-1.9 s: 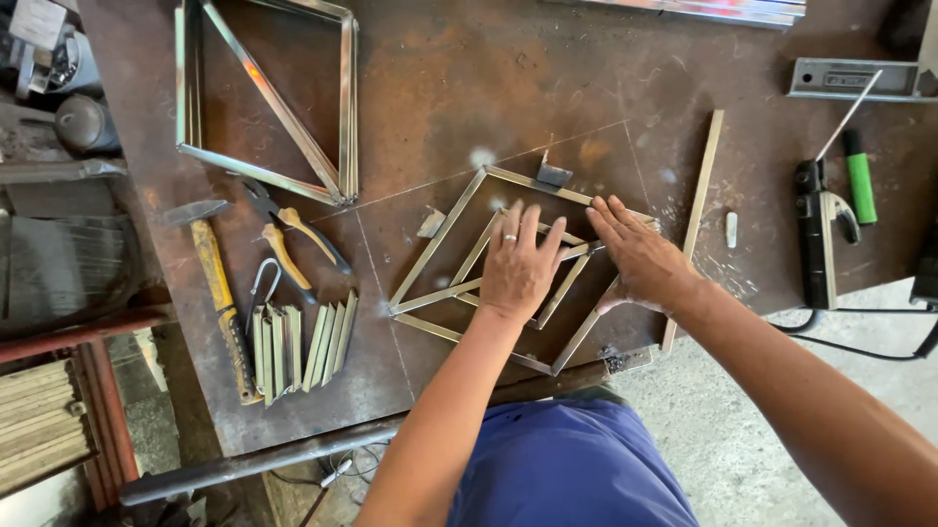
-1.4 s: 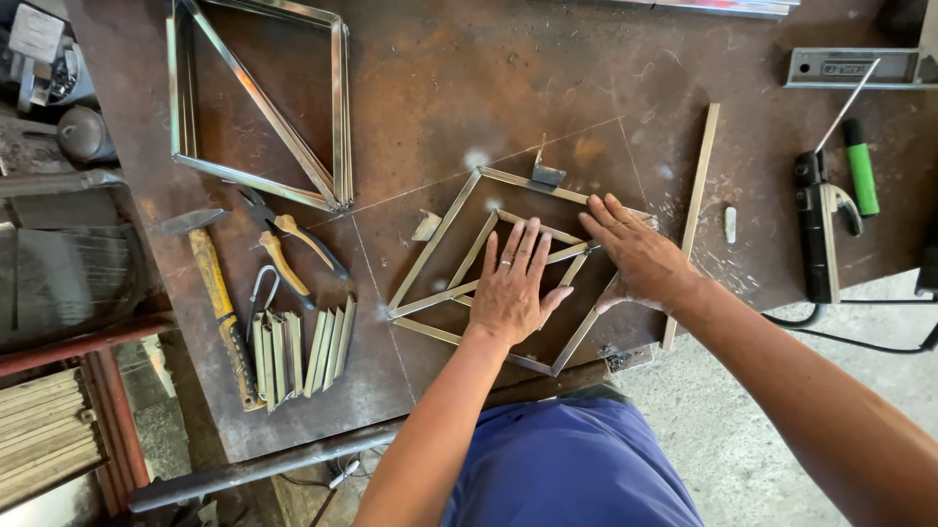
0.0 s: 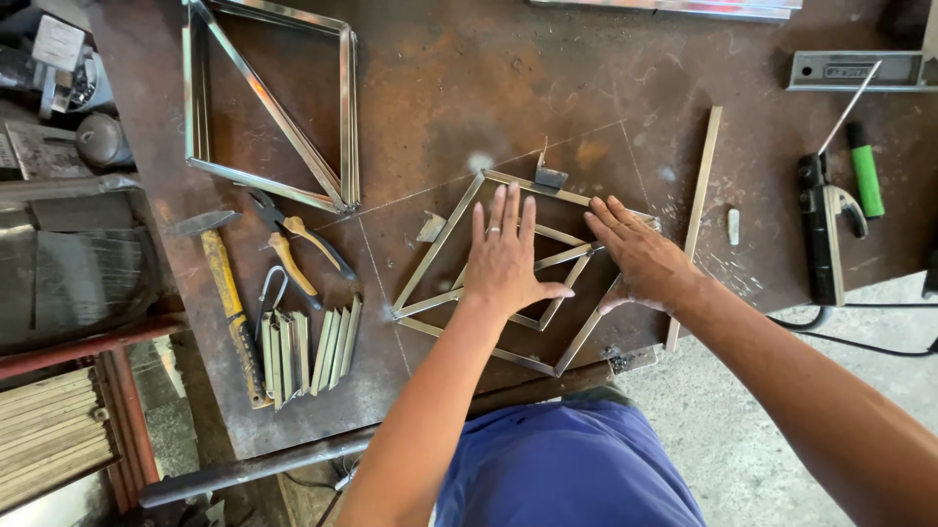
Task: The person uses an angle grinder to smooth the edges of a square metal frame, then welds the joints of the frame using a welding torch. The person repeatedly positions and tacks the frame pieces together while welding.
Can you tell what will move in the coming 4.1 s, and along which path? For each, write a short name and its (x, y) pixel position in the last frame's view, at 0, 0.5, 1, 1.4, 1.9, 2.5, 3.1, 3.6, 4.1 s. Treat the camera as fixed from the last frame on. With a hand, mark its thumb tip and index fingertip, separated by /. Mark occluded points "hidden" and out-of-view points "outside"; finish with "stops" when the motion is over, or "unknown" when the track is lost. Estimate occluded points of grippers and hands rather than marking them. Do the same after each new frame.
left hand: (568, 294)/(528, 201) (550, 259)/(521, 189) (547, 261)/(520, 191) (546, 264)/(522, 197) (560, 274)/(529, 218) (581, 292)/(538, 199) (579, 274)/(550, 199) (585, 279)/(541, 194) (580, 283)/(542, 200)
right hand: (606, 319)/(586, 213) (608, 321)/(586, 215) (619, 312)/(589, 217) (566, 362)/(580, 317) (562, 360)/(580, 307) (561, 355)/(579, 300) (563, 360)/(580, 300) (565, 360)/(585, 301) (575, 322)/(597, 276)

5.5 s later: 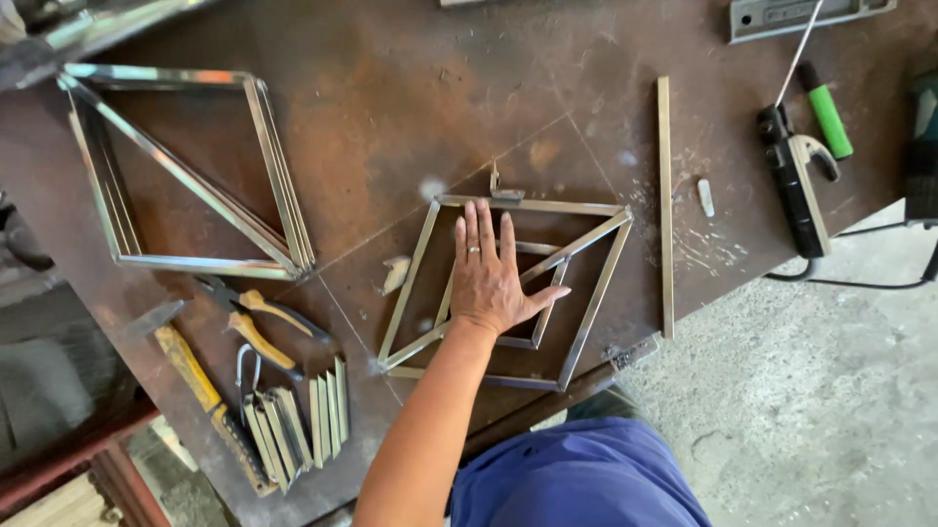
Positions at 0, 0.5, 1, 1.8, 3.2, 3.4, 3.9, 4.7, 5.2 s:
black welding electrode holder with rod: (794, 180) (794, 180) (782, 182) (698, 361) (629, 361) (623, 359) (630, 343) (605, 276) (600, 274)
left hand: (567, 294)/(506, 214) (563, 303)/(499, 232) (554, 300)/(493, 230) (549, 298)/(494, 227) (548, 292)/(496, 226) (548, 292)/(497, 224) (549, 292)/(496, 223) (545, 291)/(491, 224) (542, 288)/(488, 222)

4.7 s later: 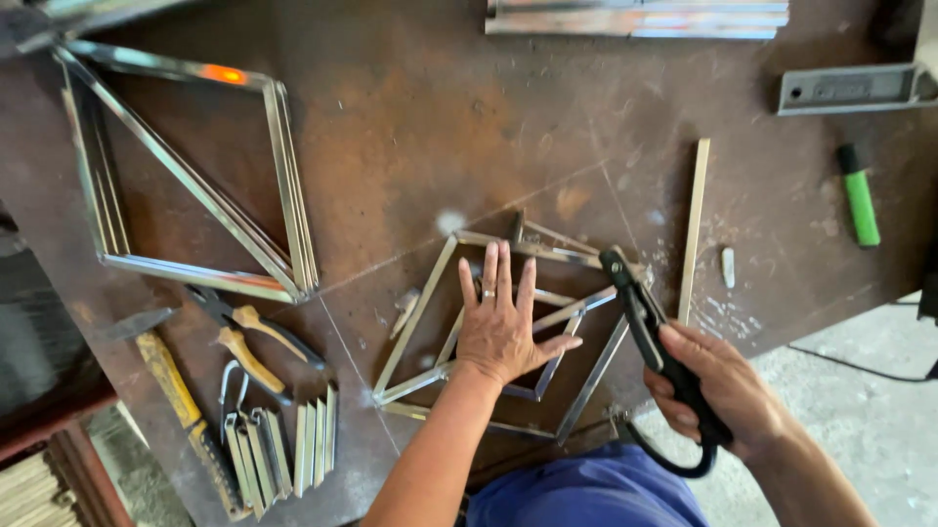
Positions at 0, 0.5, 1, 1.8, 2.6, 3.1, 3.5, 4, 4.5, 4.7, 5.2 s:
black welding electrode holder with rod: (660, 344) (652, 339) (653, 336) (670, 452) (656, 435) (655, 431) (677, 420) (753, 351) (689, 302) (680, 304) (749, 387)
right hand: (672, 333)/(663, 358) (664, 329)/(648, 352) (663, 323)/(634, 331) (682, 501)/(697, 431) (669, 483)/(684, 418) (670, 480)/(683, 422) (690, 473)/(697, 419) (768, 357)/(749, 294) (706, 301)/(674, 254) (694, 309)/(660, 258) (795, 451)/(778, 375)

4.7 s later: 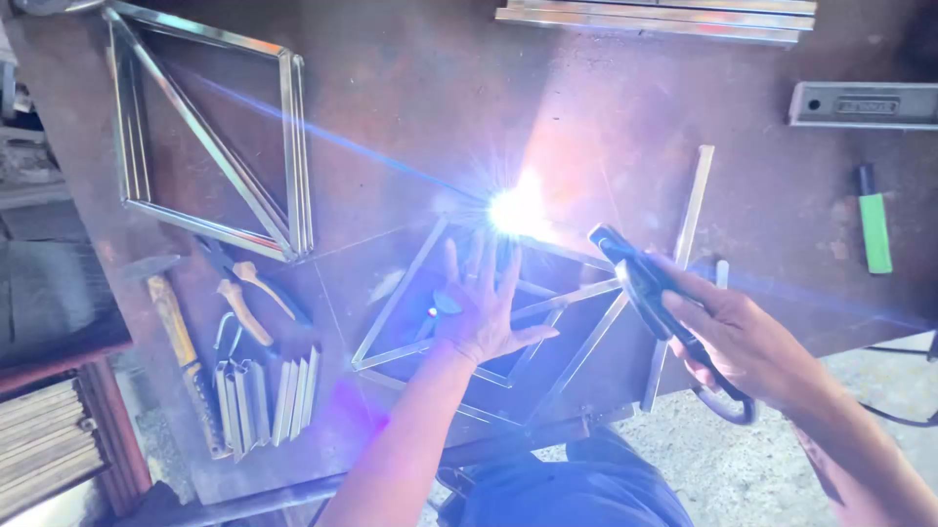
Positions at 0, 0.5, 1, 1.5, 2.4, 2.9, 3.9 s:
black welding electrode holder with rod: (657, 297) (702, 385) (657, 408) (649, 400) (651, 399) (649, 395) (785, 316)
right hand: (668, 302)/(645, 250) (749, 451)/(744, 376) (707, 469)/(695, 397) (697, 458)/(685, 391) (702, 459)/(687, 390) (700, 457)/(682, 387) (765, 352)/(824, 305)

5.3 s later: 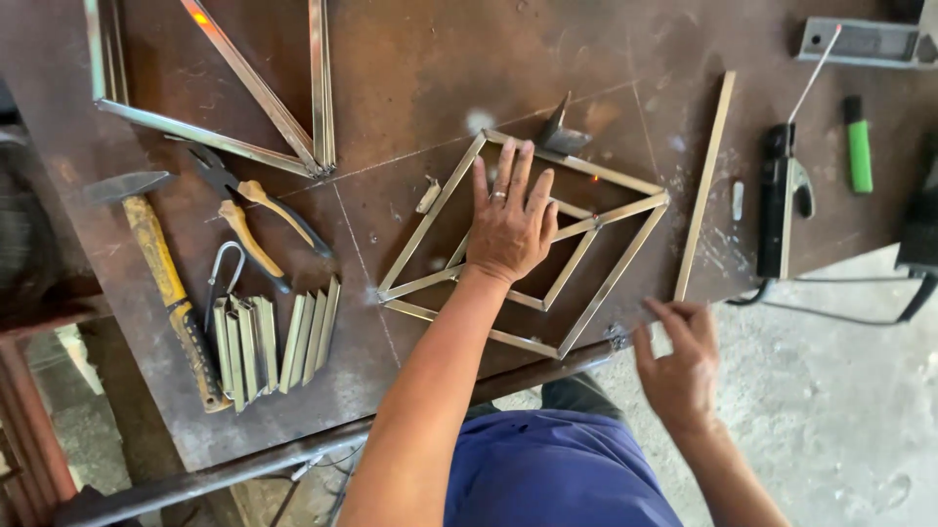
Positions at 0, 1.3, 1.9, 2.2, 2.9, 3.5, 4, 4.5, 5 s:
black welding electrode holder with rod: (780, 201) (780, 201) (780, 201) (780, 201) (762, 178) (769, 181) (844, 200) (718, 247) (569, 275)
left hand: (553, 200)/(551, 165) (429, 275)/(432, 258) (481, 274)/(453, 241) (551, 235)/(507, 203) (533, 223)/(507, 196) (531, 226)/(506, 200) (535, 224)/(508, 200) (540, 222)/(512, 195) (543, 218)/(513, 190)
right hand: (636, 321)/(646, 298) (488, 298)/(489, 278) (577, 269)/(584, 249) (701, 230)/(714, 213) (722, 203)/(746, 189) (747, 209)/(801, 180) (834, 214)/(842, 224) (770, 294)/(753, 206) (650, 299)/(594, 242)

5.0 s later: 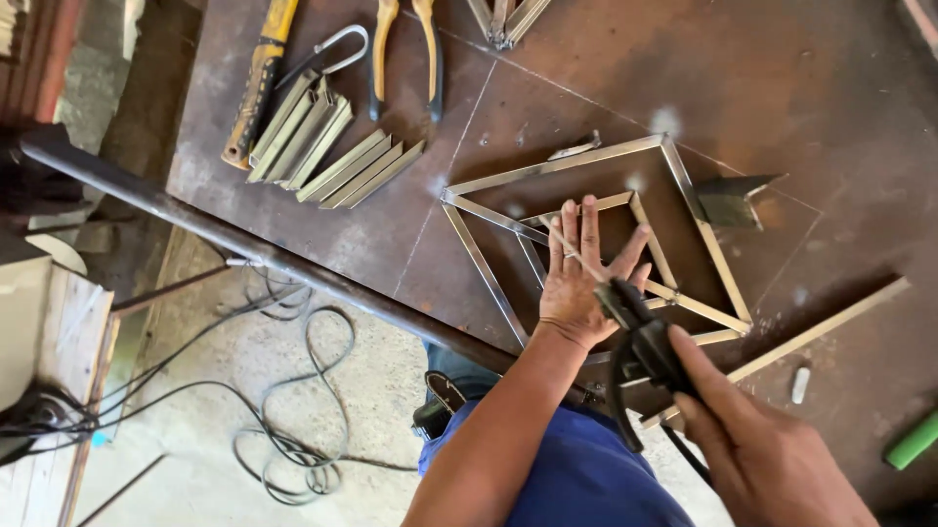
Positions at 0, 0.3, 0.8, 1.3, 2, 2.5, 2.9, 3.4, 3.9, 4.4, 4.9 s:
black welding electrode holder with rod: (654, 346) (643, 322) (638, 301) (640, 302) (646, 308) (646, 302) (648, 306) (739, 310) stops
left hand: (646, 269)/(646, 225) (646, 268)/(647, 224) (651, 270)/(650, 223) (652, 269)/(651, 223) (653, 270)/(651, 224) (650, 274)/(648, 226) (650, 272)/(649, 227) (642, 270)/(640, 226) (645, 271)/(643, 227) (637, 270)/(630, 242) (638, 266)/(636, 220)
right hand: (692, 423)/(691, 336) (690, 390)/(678, 313) (693, 367)/(680, 302) (694, 361)/(679, 295) (698, 368)/(676, 301) (702, 367)/(685, 300) (700, 371)/(688, 305) (778, 381)/(783, 311) (778, 377)/(781, 309) (766, 375)/(765, 314) (767, 381)/(768, 318)

